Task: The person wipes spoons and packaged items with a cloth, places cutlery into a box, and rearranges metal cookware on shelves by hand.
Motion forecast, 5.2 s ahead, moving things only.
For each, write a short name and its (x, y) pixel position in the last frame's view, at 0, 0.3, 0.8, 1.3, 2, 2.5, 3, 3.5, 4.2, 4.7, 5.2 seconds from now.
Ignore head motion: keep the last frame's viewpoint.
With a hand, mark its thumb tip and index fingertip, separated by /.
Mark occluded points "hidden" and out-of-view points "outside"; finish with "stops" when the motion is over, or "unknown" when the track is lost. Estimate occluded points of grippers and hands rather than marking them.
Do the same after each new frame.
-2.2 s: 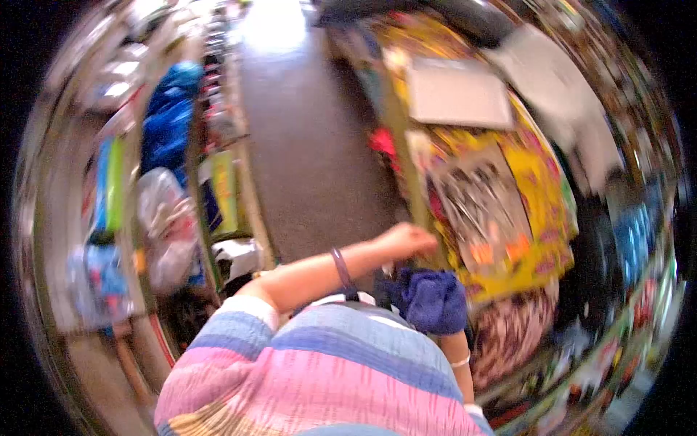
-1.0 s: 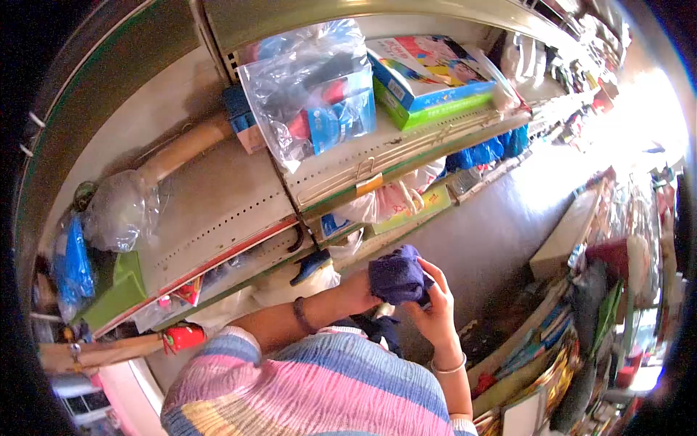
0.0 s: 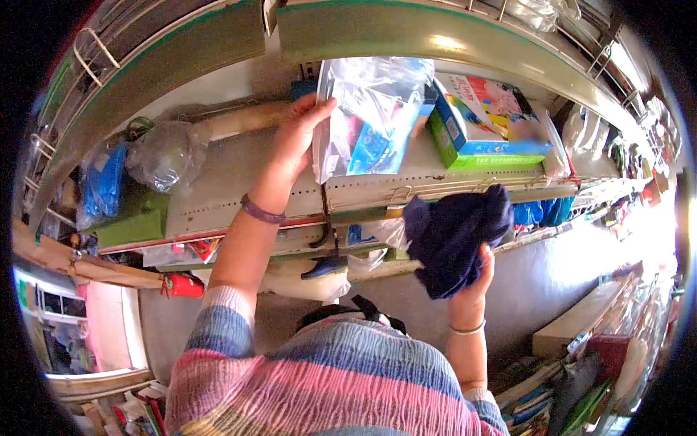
navy blue cloth: (455, 238) (415, 201) (505, 250) (414, 308) (479, 396) (464, 393) (558, 382) (571, 368) (567, 362) (535, 367) (556, 402)
clear zip bag with blue and red packaged goods: (368, 120) (379, 118) (406, 211) (482, 233) (528, 325) (532, 321) (527, 311) (526, 308) (519, 306) (543, 276) (512, 292)
left hand: (331, 104)/(334, 108) (337, 142)/(366, 124) (370, 154)/(427, 162) (466, 189)/(513, 196) (529, 294)/(543, 315) (532, 341)/(538, 338) (505, 339)/(520, 345) (501, 356)/(518, 354) (497, 348)/(515, 348) (504, 343)/(523, 337) (490, 306)/(501, 304)
right hand: (487, 247)/(459, 219) (402, 247)/(442, 178) (528, 253)/(520, 234) (394, 303)/(412, 282) (519, 381)/(522, 362) (507, 381)/(502, 355) (555, 374)/(558, 362) (570, 356)/(580, 337) (568, 352)/(572, 335) (499, 375)/(528, 360) (551, 405)/(565, 396)

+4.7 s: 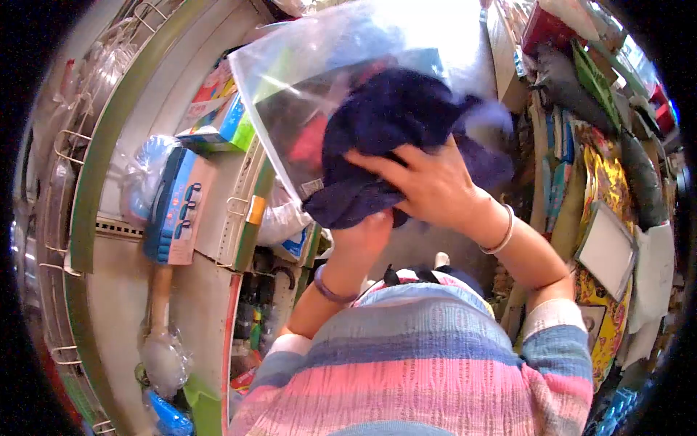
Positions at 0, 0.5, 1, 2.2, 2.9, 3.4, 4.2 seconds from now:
navy blue cloth: (397, 136) (496, 110) (466, 174) (408, 254) (414, 249) (456, 264) (413, 184)
clear zip bag with blue and red packaged goods: (321, 98) (346, 132) (360, 167) (421, 280) (416, 273) (407, 270) (382, 226)
left hand: (337, 176)/(354, 144) (311, 175)/(326, 157) (323, 206)/(331, 182) (387, 298)/(400, 290) (386, 296)/(400, 287) (385, 290)/(394, 274) (377, 231)/(385, 212)
right hand: (393, 188)/(361, 151) (495, 119)/(495, 93) (461, 122)/(453, 118) (427, 267)/(418, 264) (425, 250)/(421, 249) (477, 271)/(464, 260) (432, 220)/(414, 191)

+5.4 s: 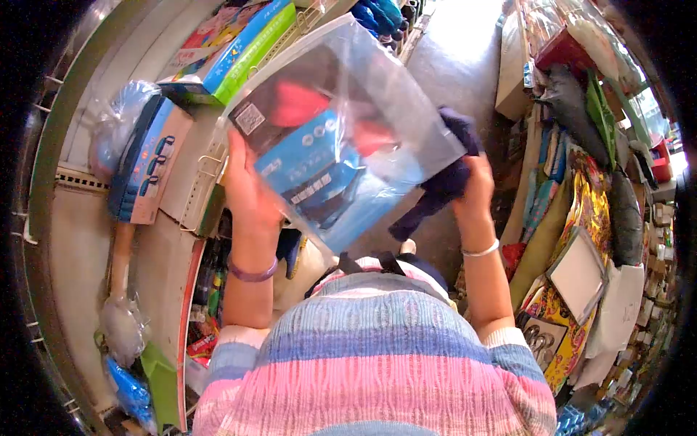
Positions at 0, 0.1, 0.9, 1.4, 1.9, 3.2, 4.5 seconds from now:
navy blue cloth: (450, 169) (474, 144) (450, 124) (344, 218) (181, 190) stops
clear zip bag with blue and red packaged goods: (340, 136) (321, 140) (300, 153) (181, 200) (145, 246) (581, 350) hidden
left hand: (232, 129)/(262, 103) (234, 134)/(265, 106) (202, 163)/(232, 129) (129, 258)/(138, 223) (129, 312)/(129, 282) (583, 323)/(584, 313) (212, 154)/(208, 138)
right hand: (460, 158)/(454, 139) (496, 153)/(483, 124) (439, 153)/(435, 118) (322, 202)/(301, 184) (207, 253)/(187, 216) (564, 378)/(563, 376) (214, 47)/(196, 28)

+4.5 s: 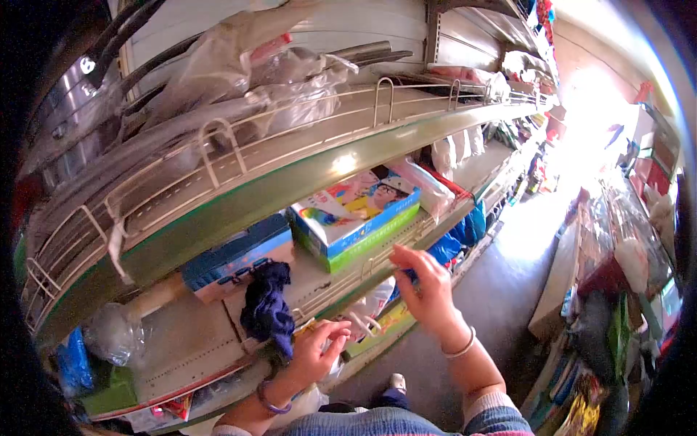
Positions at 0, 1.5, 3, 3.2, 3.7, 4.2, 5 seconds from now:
shiny metal scoop: (300, 68) (309, 56) (215, 319) (199, 335) (188, 333) stops
plastic-wrapped bunch of metal strainers: (300, 100) (300, 100) (300, 100) (300, 100) (300, 100) (300, 100) (327, 85)
left hand: (344, 336)/(349, 323) (273, 68)/(284, 32) (165, 340)/(158, 320) (173, 349)/(159, 336) (195, 349)/(187, 337) (322, 83)/(342, 68) (297, 61)/(288, 45)
right hand: (404, 272)/(402, 247) (366, 47)/(355, 40) (275, 310)/(277, 311) (232, 333)/(235, 332) (244, 334)/(235, 324) (394, 62)/(384, 43) (405, 61)/(393, 52)

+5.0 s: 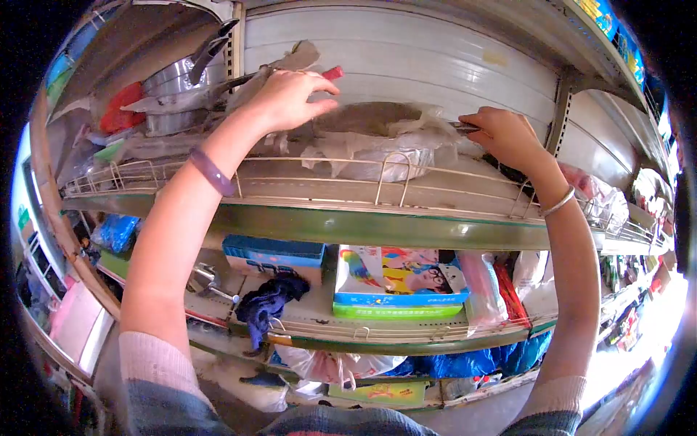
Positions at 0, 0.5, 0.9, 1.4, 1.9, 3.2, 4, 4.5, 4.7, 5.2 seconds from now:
plastic-wrapped bunch of metal strainers: (376, 142) (432, 112) (470, 92) (331, 328) (208, 301) (165, 279) (166, 281) stops
left hand: (330, 112)/(334, 93) (367, 108)/(372, 79) (345, 98)/(354, 54) outside/(237, 431) (173, 337)/(172, 330) (146, 304)/(141, 296) (150, 308)/(147, 298) (139, 310)/(137, 289) (132, 293)/(130, 277) (134, 205)/(132, 184)
right hand: (474, 135)/(466, 121) (512, 115)/(507, 100) (587, 119)/(580, 91) (574, 390)/(576, 346) (262, 328)/(250, 308) (163, 309)/(160, 292) (251, 291)/(242, 281) (231, 304)/(225, 291) (213, 295)/(204, 282) (232, 140)/(218, 121)

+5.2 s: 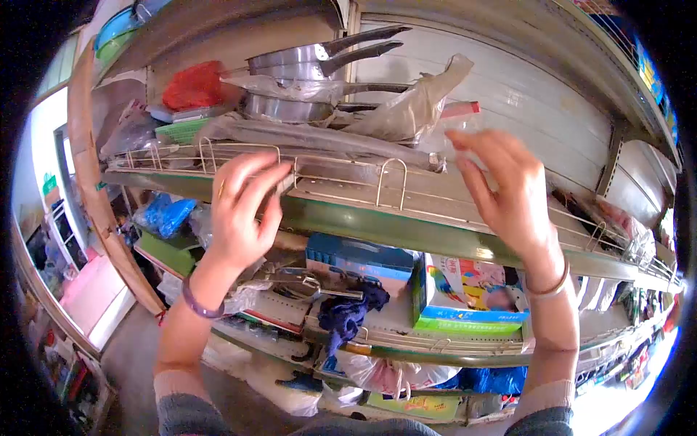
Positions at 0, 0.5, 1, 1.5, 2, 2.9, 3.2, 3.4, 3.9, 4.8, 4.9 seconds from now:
steel strainer pan with black handle: (288, 59) (286, 58) (283, 50) (275, 31) (232, 130) (207, 267) (217, 268) stops
second steel strainer pan with black handle: (292, 73) (292, 73) (272, 75) (268, 75) (295, 78) (295, 78) (295, 78) (295, 78) (295, 78) (291, 67) (295, 62)
left hand: (270, 194)/(283, 168) (321, 60)/(326, 61) (329, 50)/(332, 57) (318, 34)/(327, 50) (232, 38)/(269, 40) (244, 280)/(249, 275) (252, 281)/(258, 277) (256, 289)/(257, 282) (212, 196)/(203, 174) (276, 116)/(251, 85) (274, 114)/(246, 83)
right hand: (465, 160)/(458, 138) (356, 34)/(380, 30) (359, 35)/(370, 34) (366, 29)/(375, 25) (310, 35)/(313, 22) (261, 277)/(259, 264) (271, 280)/(270, 266) (265, 285)/(261, 267) (298, 65)/(305, 45) (354, 65)/(355, 58) (358, 62)/(359, 55)

